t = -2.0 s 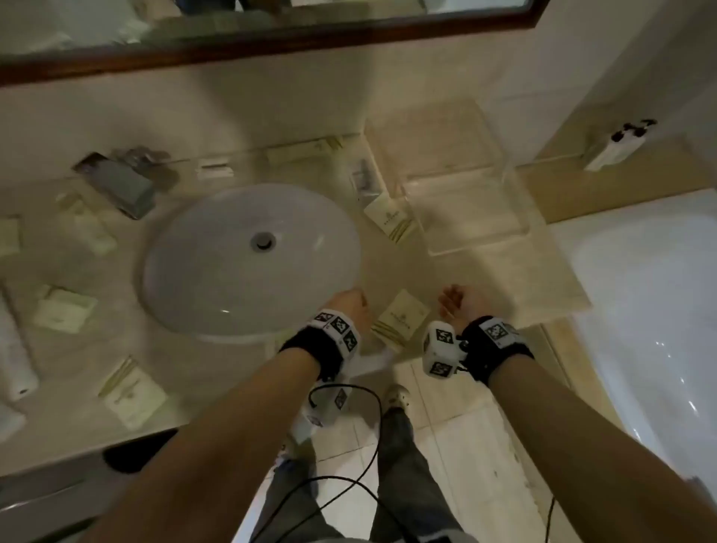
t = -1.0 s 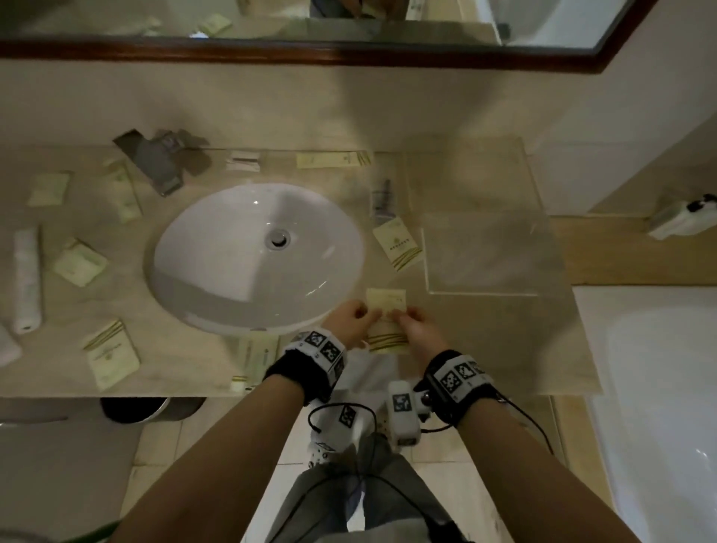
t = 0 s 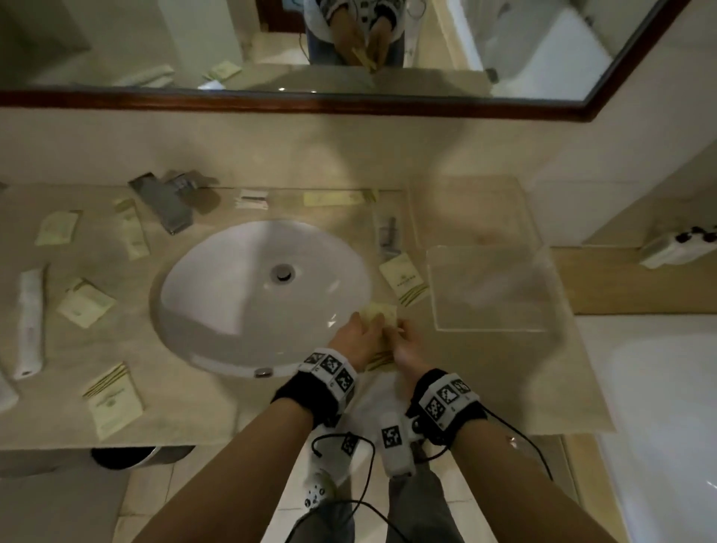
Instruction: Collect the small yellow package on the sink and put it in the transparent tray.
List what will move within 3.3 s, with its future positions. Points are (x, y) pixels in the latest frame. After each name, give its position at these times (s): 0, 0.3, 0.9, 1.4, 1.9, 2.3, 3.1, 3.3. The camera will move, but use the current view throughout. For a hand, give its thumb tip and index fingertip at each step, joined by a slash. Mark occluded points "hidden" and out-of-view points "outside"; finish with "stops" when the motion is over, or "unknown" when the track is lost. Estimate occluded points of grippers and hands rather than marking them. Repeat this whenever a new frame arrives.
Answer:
yellow striped sachet: (381, 330) (496, 292) (528, 285) (528, 285) (528, 285) (528, 285) (528, 285) hidden
yellow striped sachet: (375, 334) (502, 291) hidden hidden hidden hidden hidden hidden
yellow striped sachet: (404, 279) (404, 279) (408, 268) (389, 289) (192, 367) (152, 367) (488, 261) (502, 283)
yellow striped sachet: (113, 400) (113, 400) (113, 400) (113, 400) (115, 394) (129, 368) (483, 264) (497, 286)
left hand: (381, 317)/(365, 320) (492, 287)/(469, 288) (416, 274)/(391, 263) (373, 271)/(372, 270) (123, 398)/(83, 408) (124, 378)/(113, 373) (494, 262)/(482, 263) (486, 270)/(462, 273)
right hand: (388, 325)/(386, 323) (514, 289)/(514, 282) (494, 268)/(490, 253) (391, 275)/(395, 262) (186, 354)/(197, 356) (154, 360)/(159, 363) (494, 261)/(495, 256) (532, 265)/(535, 259)

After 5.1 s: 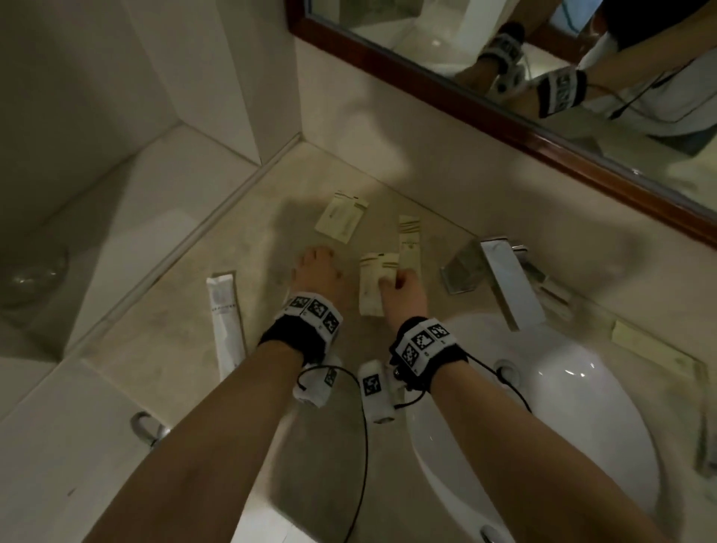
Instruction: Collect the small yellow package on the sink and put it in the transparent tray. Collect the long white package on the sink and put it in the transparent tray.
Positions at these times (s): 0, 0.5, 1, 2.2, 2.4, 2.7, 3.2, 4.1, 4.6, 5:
small yellow square packet: (378, 283) (406, 294) (463, 376) outside outside stops
small yellow square packet: (341, 217) (362, 230) (431, 358) outside outside stops
long white package: (295, 331) (295, 331) (295, 331) (295, 331) (295, 331) (295, 331) (295, 331) (280, 306) (346, 318) (537, 411)
long white package: (227, 327) (227, 327) (227, 327) (227, 327) (227, 327) (227, 327) (227, 327) (245, 312) (322, 303) (505, 388)
left hand: (338, 269)/(328, 255) (353, 242)/(343, 225) (424, 333)/(415, 352) outside outside (683, 478)/(650, 457) (526, 395)/(504, 384) (252, 356)/(235, 345) (328, 341)/(322, 339) (533, 452)/(525, 435)
right hand: (385, 278)/(385, 280) (416, 288)/(416, 289) (483, 381)/(469, 372) outside outside outside (575, 400)/(572, 383) (261, 353)/(289, 344) (335, 360)/(340, 342) (527, 456)/(527, 465)

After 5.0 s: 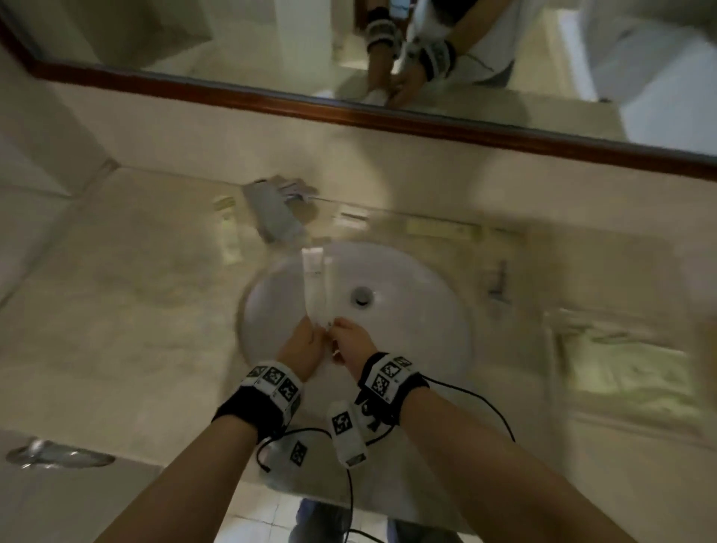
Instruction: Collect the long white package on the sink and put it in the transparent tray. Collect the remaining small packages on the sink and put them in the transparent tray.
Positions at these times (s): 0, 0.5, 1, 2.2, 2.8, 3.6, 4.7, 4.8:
long white package: (327, 297) (629, 371) (637, 408) (636, 364) stops
long white package: (314, 293) (632, 369) (642, 416) (629, 386) stops
narrow yellow packet: (227, 230) (227, 230) (227, 230) (227, 230) (227, 230) (222, 218) (448, 268) (485, 271)
left hand: (323, 326)/(327, 319) (622, 390)/(613, 362) (634, 416)/(620, 394) (614, 348)/(601, 332) (370, 303)/(372, 293) (247, 247)/(224, 247) (411, 267)/(401, 259) (434, 251)/(426, 238)
right hand: (328, 332)/(323, 337) (646, 355)/(625, 365) (688, 413)/(696, 400) (696, 408)/(709, 389) (449, 309)/(444, 295) (332, 268)/(325, 263) (438, 276)/(432, 278) (478, 271)/(470, 269)

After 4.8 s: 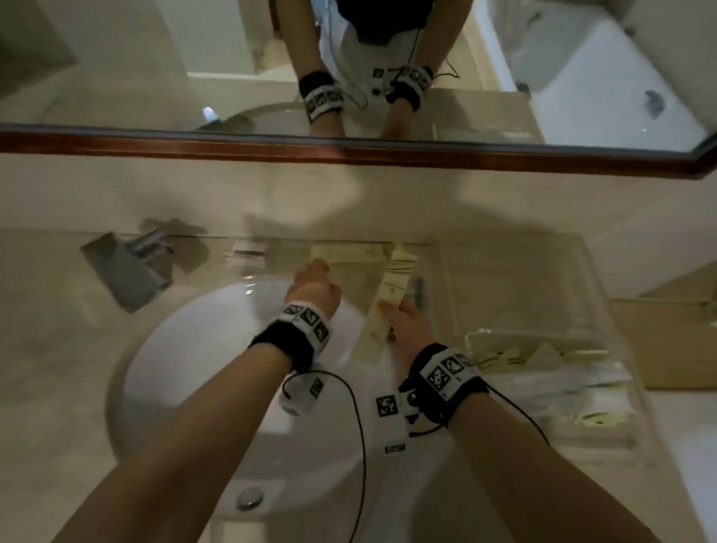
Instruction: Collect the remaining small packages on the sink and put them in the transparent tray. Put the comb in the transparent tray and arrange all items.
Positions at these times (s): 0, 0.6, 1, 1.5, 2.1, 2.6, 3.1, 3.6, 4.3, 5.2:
long white package: (560, 380) (560, 380) (560, 380) (560, 380) (560, 380) (564, 375) (549, 410) (551, 425) hidden (557, 426)
long white package: (567, 404) (567, 404) (567, 404) (567, 404) (567, 404) (568, 399) (557, 420) (570, 451) stops
narrow yellow packet: (384, 305) (419, 287) (425, 305) (602, 442) (603, 453) (597, 451) (597, 451) hidden hidden hidden
narrow yellow packet: (354, 253) (373, 259) (416, 300) (584, 433) (595, 453) (597, 453) (597, 453) hidden hidden hidden
small clear cotton swab packet: (249, 254) (249, 254) (249, 254) (249, 254) (249, 254) (249, 254) (249, 254) (249, 254) (249, 254) (311, 270)
dark comb in clear wrapper: (419, 293) (419, 293) (419, 293) (419, 293) (419, 293) (419, 293) (419, 293) (419, 293) (419, 280) (379, 280)
left hand: (334, 284)/(326, 269) (363, 266)/(356, 262) (407, 304)/(398, 309) (554, 419)/(558, 398) (552, 426)/(574, 404) (548, 396)/(550, 363) (544, 424)/(530, 401) (538, 415)/(529, 401) (353, 318)/(352, 313) (301, 283)/(304, 269)
right hand: (381, 304)/(375, 300) (404, 294)/(403, 290) (398, 318)/(392, 303) (618, 413)/(616, 406) (597, 428)/(588, 412) (605, 398)/(601, 370) (597, 425)/(585, 411) (591, 391)/(581, 395) (396, 307)/(419, 284) (369, 298)/(380, 296)

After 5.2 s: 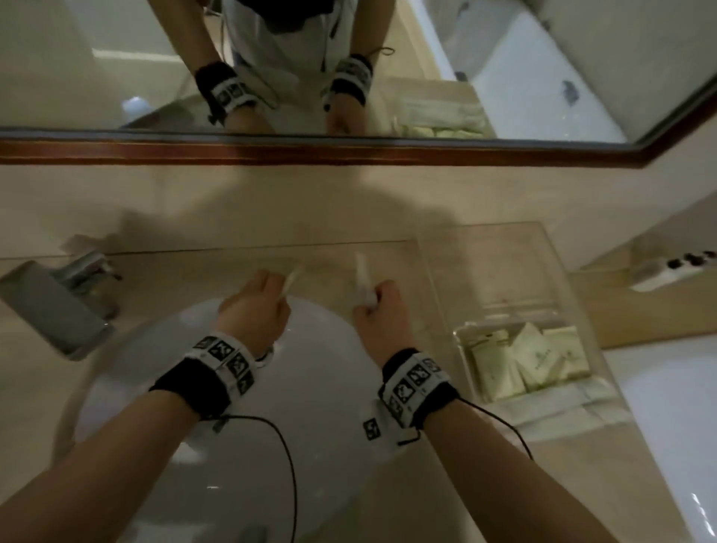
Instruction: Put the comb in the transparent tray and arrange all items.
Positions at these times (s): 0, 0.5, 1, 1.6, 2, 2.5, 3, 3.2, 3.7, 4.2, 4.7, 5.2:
small clear cotton swab packet: (290, 281) (517, 337) (508, 356) hidden hidden hidden hidden hidden (457, 363) (457, 363) hidden hidden
dark comb in clear wrapper: (365, 286) (567, 331) (596, 343) (537, 346) (538, 347) (529, 348) (521, 339) (516, 338) (507, 341) (507, 341) (501, 344) (489, 344)
left hand: (282, 297)/(282, 282) (487, 370)/(520, 346) (526, 382)/(530, 363) (531, 361)/(523, 330) (544, 360)/(530, 325) (541, 356)/(531, 339) (542, 362)/(536, 315) (525, 359)/(517, 322) (467, 382)/(442, 374) (466, 360)/(451, 357) (523, 377)/(501, 337) (513, 374)/(480, 334)
right hand: (359, 305)/(370, 303) (568, 339)/(584, 350) (603, 358)/(617, 357) (578, 366)/(581, 343) (592, 355)/(588, 335) (597, 347)/(592, 331) (567, 369)/(563, 349) (573, 370)/(564, 353) (608, 375)/(605, 370) (608, 377)/(607, 358) (568, 366)/(563, 343) (550, 361)/(548, 345)

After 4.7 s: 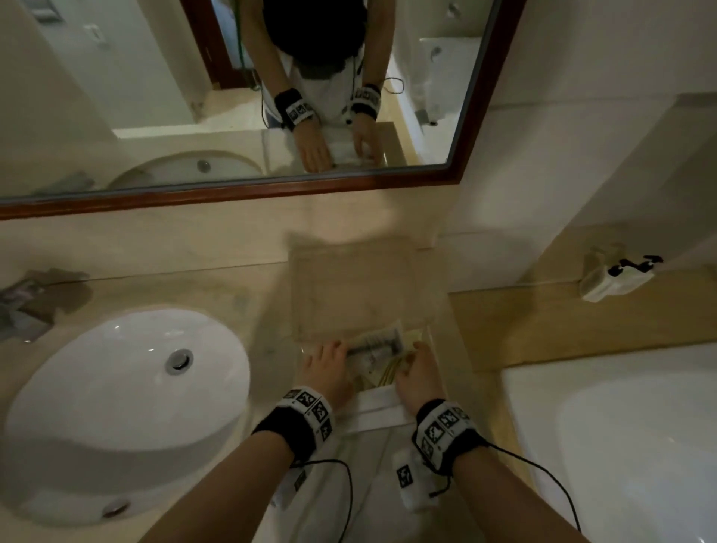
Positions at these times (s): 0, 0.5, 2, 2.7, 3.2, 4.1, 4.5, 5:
yellow striped sachet: (387, 366) (387, 366) (368, 370) (367, 373) (364, 371) (374, 373) stops
left hand: (354, 373)/(345, 339) (356, 372)/(331, 337) (345, 367)/(333, 344) (345, 373)/(333, 351) (345, 368)/(332, 350) (353, 370)/(333, 347) (354, 371)/(340, 350) (362, 366)/(357, 349)
right hand: (403, 364)/(412, 345) (392, 361)/(401, 347) (370, 357)/(376, 361) (384, 359)/(384, 363) (382, 361)/(386, 358) (403, 364)/(401, 345) (399, 362)/(401, 342) (401, 349)/(401, 333)

